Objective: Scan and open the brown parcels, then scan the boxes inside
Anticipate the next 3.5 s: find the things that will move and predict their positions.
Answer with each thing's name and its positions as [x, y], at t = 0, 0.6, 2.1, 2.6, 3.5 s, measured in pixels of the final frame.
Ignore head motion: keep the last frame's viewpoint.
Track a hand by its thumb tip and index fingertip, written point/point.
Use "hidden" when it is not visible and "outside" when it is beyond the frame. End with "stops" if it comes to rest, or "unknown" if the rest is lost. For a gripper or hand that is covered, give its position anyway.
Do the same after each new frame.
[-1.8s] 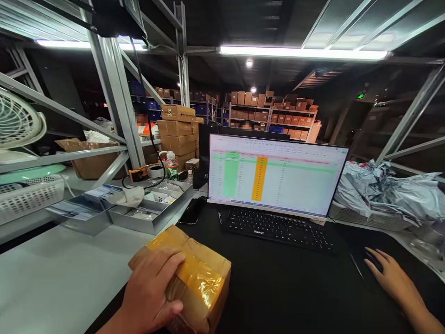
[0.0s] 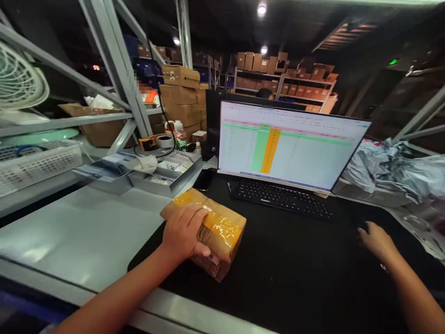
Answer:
brown cardboard parcel with yellow tape: [207, 230] [206, 232] [196, 237] [204, 236] [193, 239]
black utility knife: [382, 265] [253, 254] [199, 208] [253, 236] [223, 200]
left hand: [210, 256]/[206, 212] [207, 264]/[206, 217] [196, 239]/[193, 238] [211, 250]/[196, 237] [189, 260]/[189, 258]
right hand: [351, 218]/[352, 217] [278, 252]/[260, 245] [212, 210]/[211, 215] [271, 244]/[261, 241] [219, 213]/[221, 200]

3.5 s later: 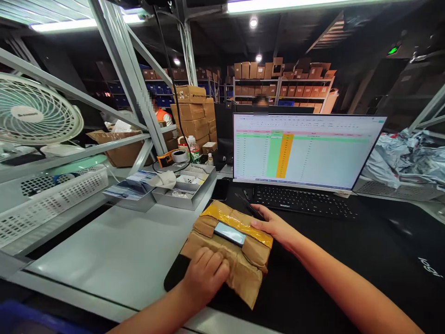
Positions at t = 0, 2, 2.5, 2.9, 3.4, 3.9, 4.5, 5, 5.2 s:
brown cardboard parcel with yellow tape: [228, 249] [215, 252] [199, 274] [207, 263] [210, 255] [205, 258] [186, 278] [183, 276] [182, 275]
black utility knife: [250, 208] [298, 202] [268, 237] [255, 254] [260, 209] [255, 218] hidden hidden hidden
pale blue-white product box: [229, 234] [206, 247] [206, 245] [207, 243] [208, 242] [190, 255] stops
left hand: [229, 270]/[227, 268] [207, 285]/[202, 271] [201, 253]/[206, 250] [189, 281]/[205, 248] [190, 276]/[200, 255] [187, 279]/[191, 273] outside/[193, 308] [159, 296]/[167, 249] [151, 294]/[138, 237]
right hand: [250, 221]/[247, 208] [304, 213]/[296, 204] [285, 239]/[265, 234] [275, 242]/[254, 246] [273, 210]/[259, 206] [262, 223]/[256, 216] [237, 200]/[235, 198] [224, 260]/[224, 258] [242, 266]/[235, 259]

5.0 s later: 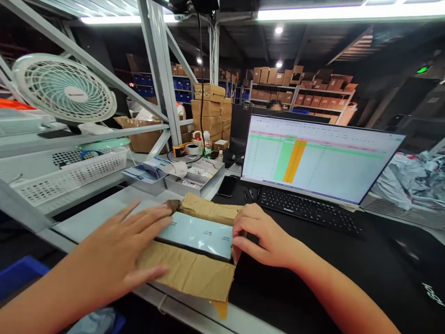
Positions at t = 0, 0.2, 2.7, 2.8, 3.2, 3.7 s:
brown cardboard parcel with yellow tape: [195, 249] [194, 248] [198, 204] stops
pale blue-white product box: [198, 236] [198, 236] [304, 261] [292, 252] [255, 218] [251, 212]
left hand: [170, 266]/[180, 227] [161, 264]/[158, 212] unknown
right hand: [232, 242]/[231, 241] [247, 250]/[242, 243] [337, 252]/[329, 255] [325, 253]/[319, 257] outside outside

